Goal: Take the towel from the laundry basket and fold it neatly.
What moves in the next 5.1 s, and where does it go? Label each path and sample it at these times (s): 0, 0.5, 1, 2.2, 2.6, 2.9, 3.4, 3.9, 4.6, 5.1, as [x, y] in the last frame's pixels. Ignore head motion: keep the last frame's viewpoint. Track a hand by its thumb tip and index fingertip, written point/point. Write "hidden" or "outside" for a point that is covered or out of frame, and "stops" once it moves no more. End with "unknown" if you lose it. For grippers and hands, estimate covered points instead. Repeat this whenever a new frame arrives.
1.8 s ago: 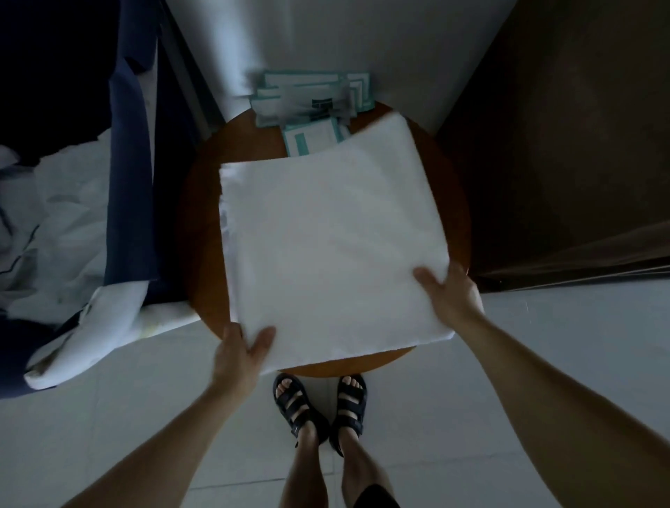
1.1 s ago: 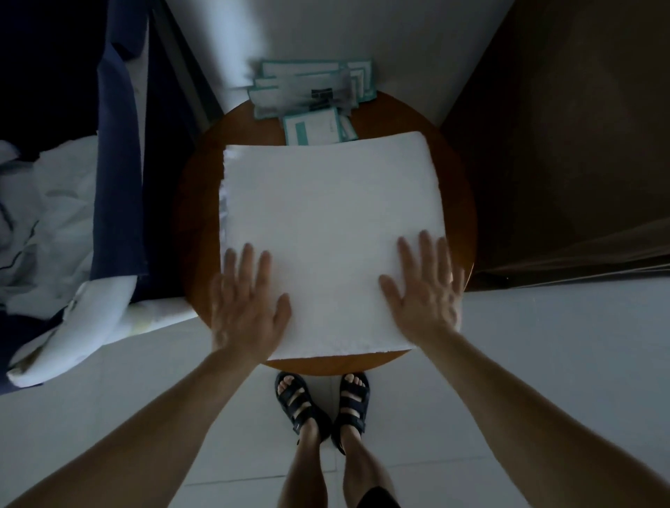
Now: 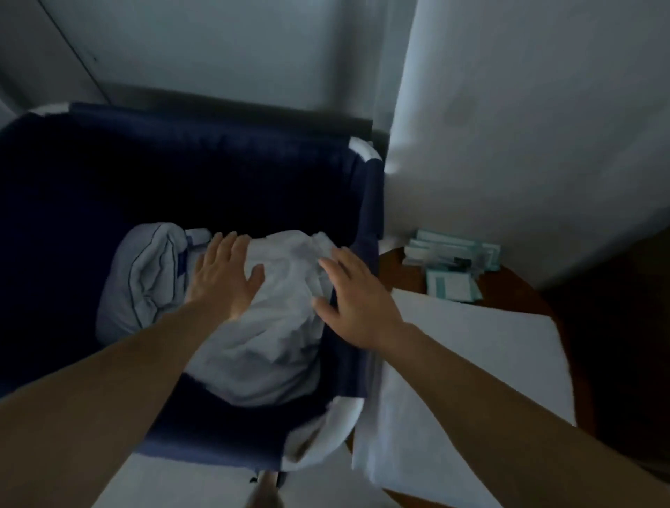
white towel: [288, 293] [288, 293] [285, 294] [559, 123] outside [584, 381] [600, 399] [656, 460] [650, 429] [646, 436]
left hand: [260, 263]/[243, 235] [219, 283]/[217, 269] [231, 277]/[233, 263] outside outside [591, 287]/[576, 264] outside outside outside outside
right hand: [314, 296]/[324, 257] [249, 345]/[262, 285] [260, 319]/[263, 297] unknown

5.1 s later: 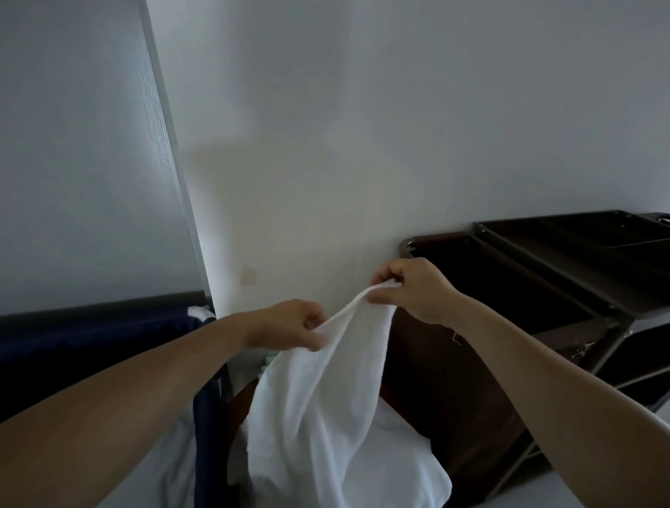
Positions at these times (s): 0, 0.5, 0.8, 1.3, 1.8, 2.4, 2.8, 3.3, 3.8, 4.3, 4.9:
white towel: [330, 419] [328, 421] [320, 424] [362, 329] [375, 328] [370, 325] [376, 319] [375, 324] [387, 330] [367, 355] [382, 241]
left hand: [323, 345]/[320, 336] [342, 302]/[347, 310] [336, 291]/[347, 300] [320, 258]/[313, 230] [361, 291]/[356, 297] [283, 264]/[288, 272] [281, 278]/[292, 268] [270, 297]/[280, 294] [296, 270]/[293, 270] [372, 237]/[360, 232] [276, 171]/[264, 199]
right hand: [366, 298]/[374, 290] [360, 294]/[366, 285] [350, 284]/[351, 276] [362, 79]/[366, 103] [366, 67]/[376, 91] [479, 60]/[483, 79] [482, 74]/[483, 92] [483, 79]/[490, 101] [438, 149]/[441, 158] [369, 219]/[381, 230] outside/[473, 15]

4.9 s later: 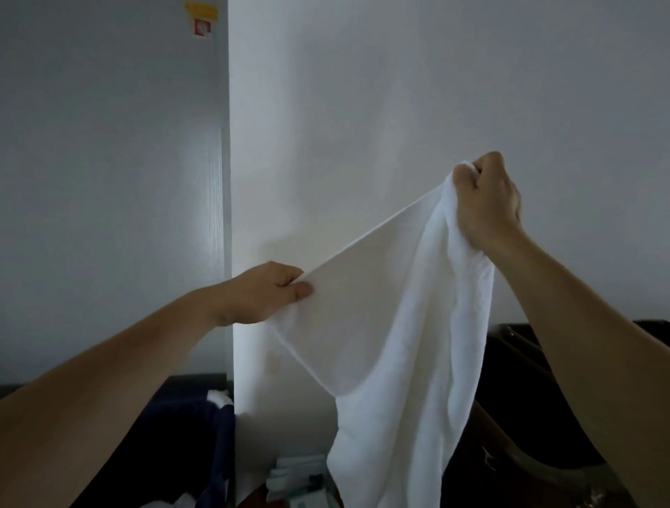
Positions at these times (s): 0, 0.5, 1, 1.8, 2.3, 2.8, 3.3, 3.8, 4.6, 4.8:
white towel: [403, 351] [359, 371] [376, 414] [377, 434] [376, 414] [373, 385] [343, 358] [343, 352] [344, 378] [357, 366]
left hand: [313, 282]/[301, 303] [236, 245]/[246, 256] [343, 266]/[340, 275] [393, 316]/[384, 325] [369, 284]/[379, 285] [389, 229]/[390, 234] [317, 199]/[318, 203] [271, 196]/[267, 208] [244, 226]/[253, 223] [248, 212]/[258, 209]
right hand: [468, 164]/[475, 176] [458, 202]/[465, 218] [441, 260]/[445, 274] [397, 309]/[386, 307] [403, 312]/[401, 289] [400, 298]/[392, 276] [418, 372]/[417, 333] [454, 273]/[467, 273] [449, 252]/[442, 258] [464, 233]/[463, 238]

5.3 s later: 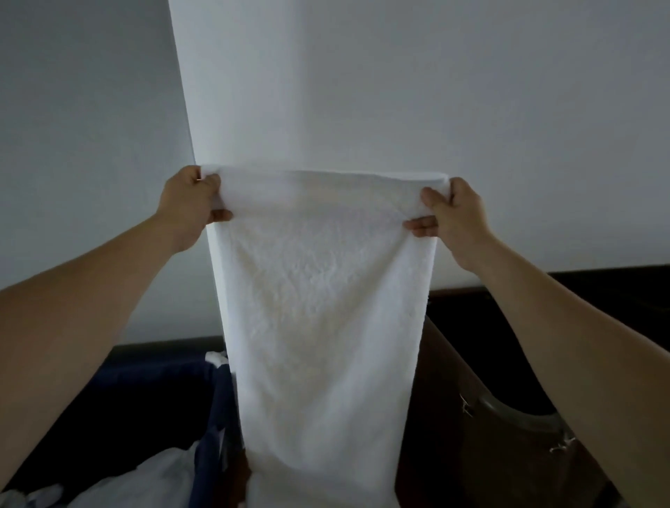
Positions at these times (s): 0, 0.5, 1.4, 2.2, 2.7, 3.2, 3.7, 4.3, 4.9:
white towel: [322, 330] [327, 320] outside outside outside outside outside outside outside
left hand: [216, 177]/[219, 177] [206, 216]/[205, 209] outside [263, 487]/[264, 494] [269, 466]/[261, 470] outside outside outside outside
right hand: [424, 190]/[430, 193] [420, 215]/[425, 218] outside [390, 480]/[392, 485] [379, 457]/[386, 457] outside outside outside outside

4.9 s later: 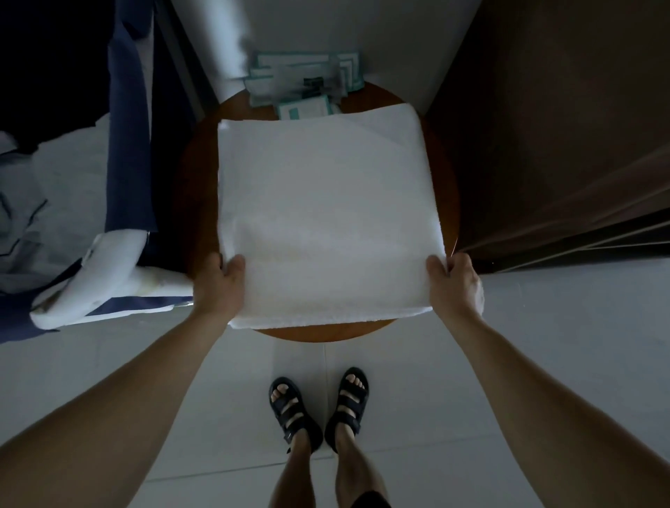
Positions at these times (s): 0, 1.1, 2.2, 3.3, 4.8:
white towel: [330, 220] [321, 194] hidden hidden hidden
white towel: hidden hidden hidden [27, 166] outside
left hand: [237, 252]/[231, 262] [247, 170]/[218, 154] [298, 259]/[285, 224] outside outside
right hand: [436, 256]/[443, 269] [398, 153]/[424, 153] [352, 257]/[362, 218] [32, 169]/[58, 114] outside

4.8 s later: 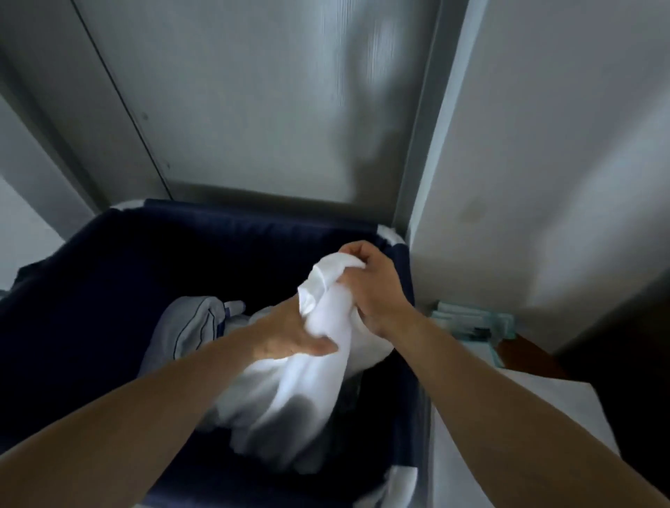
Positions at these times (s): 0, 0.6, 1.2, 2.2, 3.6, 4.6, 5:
white towel: [314, 361] [413, 323] outside outside outside outside outside
left hand: [338, 347]/[330, 303] [491, 123]/[434, 145] outside outside outside outside outside
right hand: [337, 273]/[332, 257] [407, 253]/[476, 160] outside outside outside outside outside

